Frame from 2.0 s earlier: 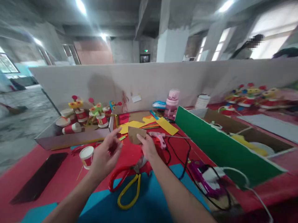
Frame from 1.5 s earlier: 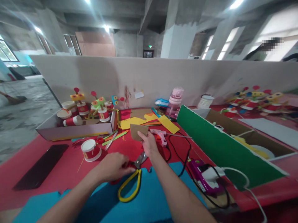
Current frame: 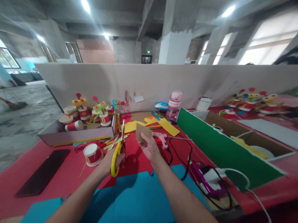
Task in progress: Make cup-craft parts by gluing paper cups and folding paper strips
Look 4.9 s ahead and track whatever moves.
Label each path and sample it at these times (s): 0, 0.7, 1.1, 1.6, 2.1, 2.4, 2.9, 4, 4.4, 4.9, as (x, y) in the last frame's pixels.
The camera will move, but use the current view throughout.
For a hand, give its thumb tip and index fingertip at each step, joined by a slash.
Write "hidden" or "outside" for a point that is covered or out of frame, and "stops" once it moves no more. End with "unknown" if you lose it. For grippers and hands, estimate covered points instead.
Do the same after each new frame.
scissors with yellow and red handles: (119, 146) (126, 153) stops
left hand: (124, 155)/(123, 163) (124, 159)/(123, 153) (124, 158)/(123, 153) (124, 157)/(123, 152) (124, 157)/(123, 152) (124, 157)/(123, 152) (124, 157)/(123, 152) stops

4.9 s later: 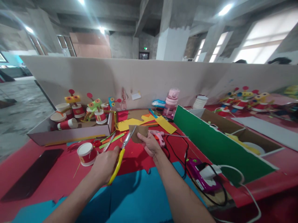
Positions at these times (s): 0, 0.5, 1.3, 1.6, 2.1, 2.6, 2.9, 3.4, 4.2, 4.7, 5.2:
left hand: (119, 157)/(119, 153) (119, 157)/(119, 156) (123, 156)/(120, 156) (125, 154)/(120, 156) (123, 156)/(118, 158) (123, 156)/(120, 155) (124, 154)/(120, 155) (123, 158)/(120, 158) (116, 158)/(118, 153) (120, 157)/(119, 155) (117, 157)/(118, 154)

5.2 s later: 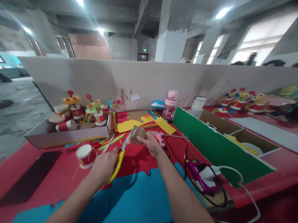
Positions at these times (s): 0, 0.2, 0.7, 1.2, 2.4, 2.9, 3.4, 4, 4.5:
left hand: (117, 159)/(117, 156) (117, 159)/(118, 154) (119, 159)/(119, 156) (115, 159)/(116, 154) (120, 158)/(118, 156) (120, 157)/(118, 155) (119, 158)/(118, 155) (125, 156)/(120, 158) (123, 160)/(119, 160)

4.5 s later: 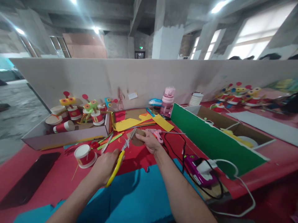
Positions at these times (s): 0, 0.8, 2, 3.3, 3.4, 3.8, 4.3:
left hand: (121, 159)/(118, 159) (119, 156)/(117, 155) (117, 157)/(116, 154) (117, 156)/(119, 150) (117, 156)/(119, 150) (116, 155)/(117, 150) (117, 157)/(118, 153)

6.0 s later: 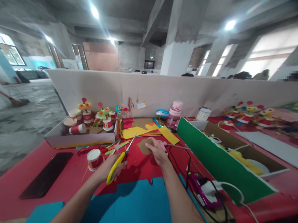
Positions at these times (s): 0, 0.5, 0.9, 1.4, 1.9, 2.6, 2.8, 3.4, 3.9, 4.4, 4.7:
brown cardboard piece: (146, 146) (146, 146) (145, 147) (144, 147) (145, 146) (145, 147) (144, 148) (144, 148) (149, 144) (137, 147) (129, 154)
scissors with yellow and red handles: (122, 156) (126, 161) (127, 161) (127, 161) (125, 159) (127, 161) (126, 161) (127, 161) (124, 156) (126, 158) (122, 151)
left hand: (128, 164)/(123, 168) (123, 164)/(123, 161) (123, 164)/(123, 160) (123, 166)/(124, 161) (121, 162)/(122, 157) (122, 164)/(123, 160) (122, 164)/(123, 159) (122, 165)/(124, 161) (122, 160)/(120, 157) (125, 158)/(122, 153) (128, 153)/(127, 153)
right hand: (145, 144)/(146, 141) (143, 143)/(143, 141) (142, 143)/(141, 141) (141, 144)/(141, 142) (143, 143)/(144, 141) (142, 145)/(142, 142) (142, 146)/(141, 143) (142, 146)/(141, 143) (148, 140)/(148, 138) (140, 143)/(139, 143) (135, 145)/(130, 148)

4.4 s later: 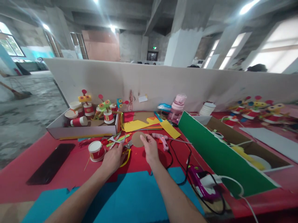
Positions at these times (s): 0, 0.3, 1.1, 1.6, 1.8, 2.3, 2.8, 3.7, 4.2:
brown cardboard piece: (138, 139) (130, 146) (138, 155) stops
scissors with yellow and red handles: (127, 151) (124, 143) stops
left hand: (125, 150)/(123, 146) (129, 145)/(128, 146) (126, 156)/(133, 154) (128, 161)/(137, 161) (129, 160)/(137, 161) (114, 143)/(119, 140) (132, 166)/(142, 164) (134, 163)/(139, 165) (132, 162)/(138, 163)
right hand: (141, 136)/(140, 136) (136, 138)/(131, 140) (153, 141)/(153, 136) (164, 144)/(167, 144) (166, 142)/(168, 141) (158, 138)/(163, 137) (140, 144)/(140, 147) (143, 141)/(144, 148) (142, 146)/(142, 148)

